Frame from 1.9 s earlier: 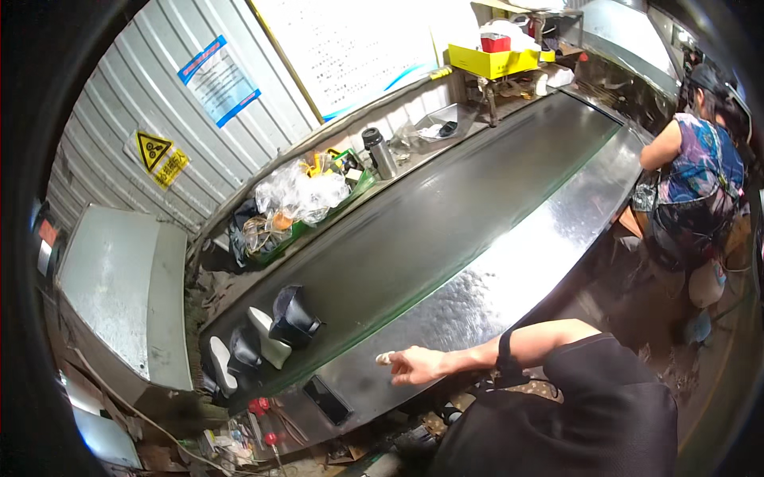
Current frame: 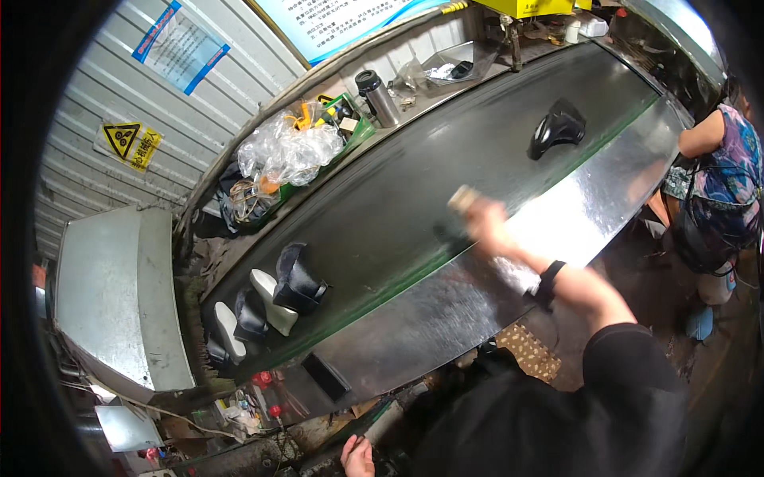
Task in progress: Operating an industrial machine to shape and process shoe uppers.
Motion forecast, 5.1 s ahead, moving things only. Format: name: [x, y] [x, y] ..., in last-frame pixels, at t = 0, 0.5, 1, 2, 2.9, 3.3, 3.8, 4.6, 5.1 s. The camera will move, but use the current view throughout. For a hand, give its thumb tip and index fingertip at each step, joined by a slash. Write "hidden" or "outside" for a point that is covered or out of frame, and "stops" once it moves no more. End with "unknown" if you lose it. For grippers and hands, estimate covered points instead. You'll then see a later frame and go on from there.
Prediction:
black leather shoe upper: [298, 280] [304, 275] [418, 273] [449, 276] [496, 280] [454, 319] [464, 329] [446, 347] [403, 421]
pale green shoe last: [273, 302] [273, 302] [286, 293] [321, 269] [425, 314] [455, 337] [488, 362] [477, 380] [453, 465]
left hand: [362, 436]/[354, 429] [317, 306]/[301, 290] [356, 259]/[357, 258] [324, 317]/[300, 296] [418, 310]/[434, 311] [397, 281]/[400, 283] [405, 296]/[406, 303] [392, 322]/[390, 327] [333, 466]/[334, 467]
right hand: [486, 221]/[476, 207] [476, 348]/[450, 328] [452, 294]/[473, 275] [488, 310]/[495, 285] [547, 307]/[542, 289] [478, 375]/[484, 360] [494, 375]/[502, 321] [495, 398]/[474, 333] [371, 445]/[370, 421]

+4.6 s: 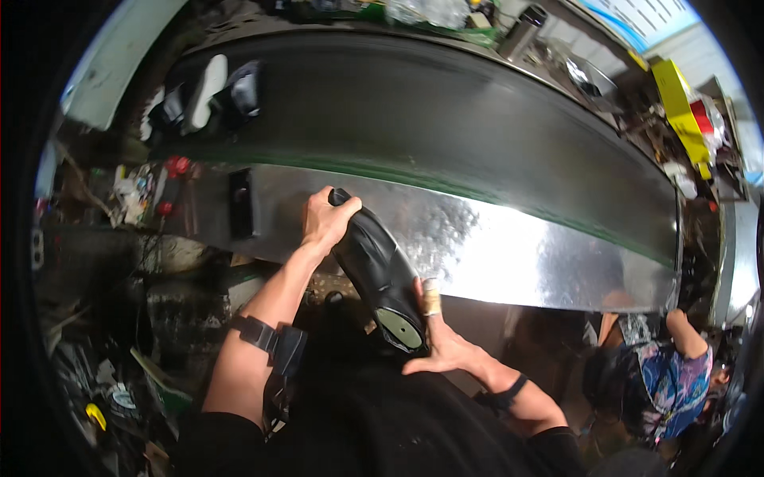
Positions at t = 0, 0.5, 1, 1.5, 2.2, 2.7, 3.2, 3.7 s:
black leather shoe upper: [376, 267] [248, 350] [176, 439] [144, 418] [138, 399] [139, 396] [150, 383] [147, 392]
pale green shoe last: [398, 327] [311, 401] [219, 457] [171, 425] [162, 408] [163, 405] [183, 398] [179, 408]
left hand: [356, 203]/[348, 206] [187, 323]/[186, 322] [130, 433]/[135, 426] [142, 434]/[137, 423] [139, 420]/[140, 411] [141, 417]/[141, 406] [154, 403]/[156, 395] [148, 409]/[151, 398]
right hand: [403, 357]/[427, 280] [245, 325]/[255, 292] [159, 421]/[164, 415] [139, 406]/[136, 399] [136, 383]/[135, 374] [138, 382]/[137, 376] [142, 370]/[141, 364] [136, 376]/[139, 373]

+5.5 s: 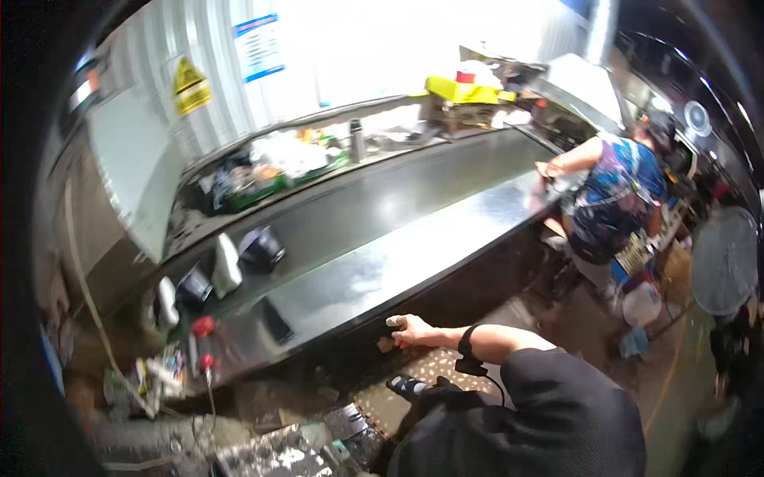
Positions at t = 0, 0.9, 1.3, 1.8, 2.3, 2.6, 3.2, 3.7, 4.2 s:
left hand: outside [359, 281]/[352, 282] [360, 274]/[353, 274] [356, 269]/[348, 270] [349, 268]/[340, 269] [336, 272]/[326, 272] [283, 360]/[269, 359] [289, 468]/[269, 470] [298, 416]/[298, 406]
right hand: [394, 334]/[388, 320] [444, 245]/[445, 233] [444, 244]/[445, 240] [446, 242]/[447, 239] [447, 243]/[446, 236] [446, 243]/[445, 237] [439, 249]/[436, 242] [411, 266]/[406, 256] [335, 272]/[315, 297]

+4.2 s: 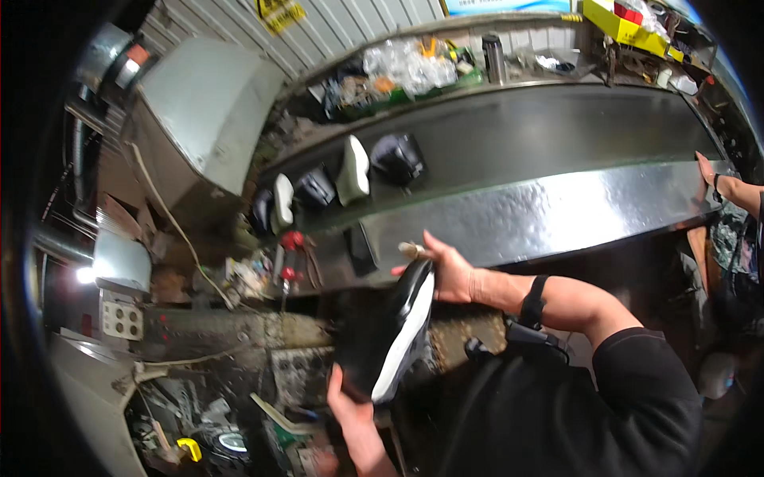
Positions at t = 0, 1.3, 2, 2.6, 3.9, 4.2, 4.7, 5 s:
black leather shoe upper: [388, 332] [636, 135] [659, 130] stops
black leather shoe upper: [398, 160] [398, 160] [415, 151] [532, 194] [577, 161] [582, 132] [509, 177] [495, 194]
pale green shoe last: [352, 171] [352, 171] [352, 171] [352, 171] [463, 177] [498, 207] hidden hidden
left hand: [336, 368]/[343, 355] [397, 312]/[404, 306] [417, 185]/[406, 176] [470, 153]/[465, 147] [468, 219]/[474, 193] [521, 267]/[526, 254] [486, 182]/[487, 174] [456, 224]/[447, 206]
right hand: [427, 229]/[401, 248] [636, 132]/[642, 121] [559, 259]/[547, 237] [542, 215]/[552, 229] [579, 215]/[589, 215] [590, 211]/[606, 198] [566, 215]/[572, 195] [540, 226]/[539, 212]

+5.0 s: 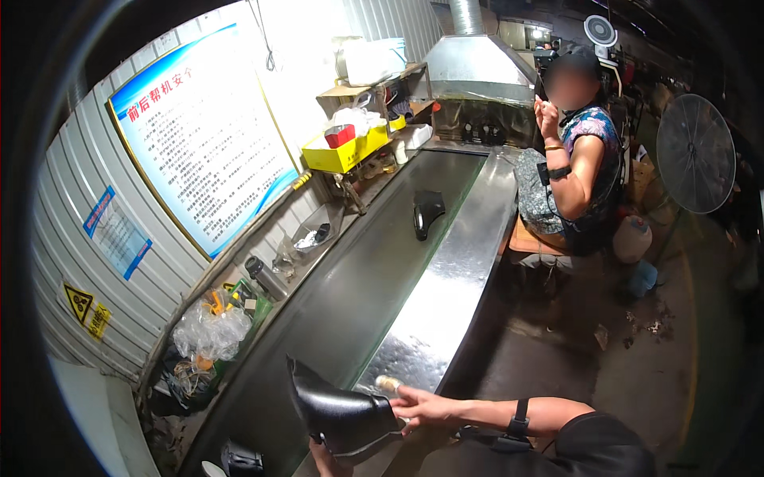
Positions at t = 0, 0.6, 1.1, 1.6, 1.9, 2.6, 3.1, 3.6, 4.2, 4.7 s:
black leather shoe upper: [343, 416] [329, 418] [331, 367] [358, 370] [374, 363] [411, 365] [378, 399] [362, 417] [385, 427] [385, 429]
pale green shoe last: hidden hidden [362, 427] [362, 427] [362, 427] [362, 427] [362, 427] [392, 427] [419, 428] [423, 431]
left hand: [342, 451]/[324, 443] [352, 438]/[341, 424] [315, 388]/[316, 378] [339, 386]/[324, 383] [302, 394]/[307, 394] outside [298, 412]/[328, 411] [314, 401]/[318, 404] [331, 425]/[334, 426] [347, 416]/[338, 427]
right hand: [394, 408]/[384, 392] [387, 419]/[368, 404] [398, 378]/[385, 355] [424, 358]/[410, 352] [442, 351]/[428, 354] [453, 353]/[452, 345] [420, 392]/[411, 367] [403, 444]/[407, 392] [435, 440]/[414, 399] [440, 440]/[415, 412]

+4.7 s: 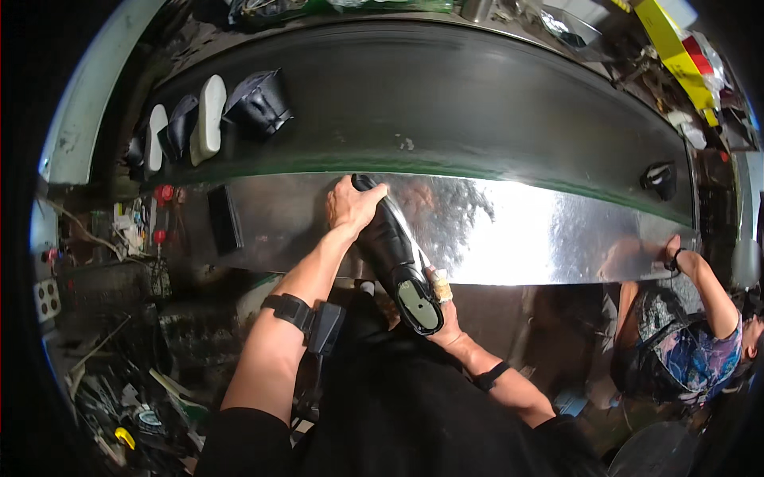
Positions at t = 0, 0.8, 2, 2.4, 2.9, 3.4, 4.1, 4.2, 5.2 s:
black leather shoe upper: [392, 247] [234, 396] [161, 421] [160, 419] [170, 408] [169, 410] [168, 418] [165, 411] [165, 418]
pale green shoe last: [417, 304] [277, 458] [176, 438] [173, 437] [187, 431] [187, 434] [180, 440] [179, 436] [184, 434]
left hand: [381, 189]/[357, 182] [176, 378]/[174, 372] [169, 441]/[173, 431] [169, 437]/[172, 429] [176, 427]/[181, 424] [177, 429]/[178, 424] [274, 431]/[283, 422] [267, 422]/[277, 414] [173, 435]/[168, 418]
right hand: [407, 310]/[432, 269] [227, 379]/[215, 353] [160, 410]/[156, 406] [157, 409]/[156, 405] [162, 393]/[159, 383] [159, 400]/[159, 390] [163, 408]/[169, 415] stops

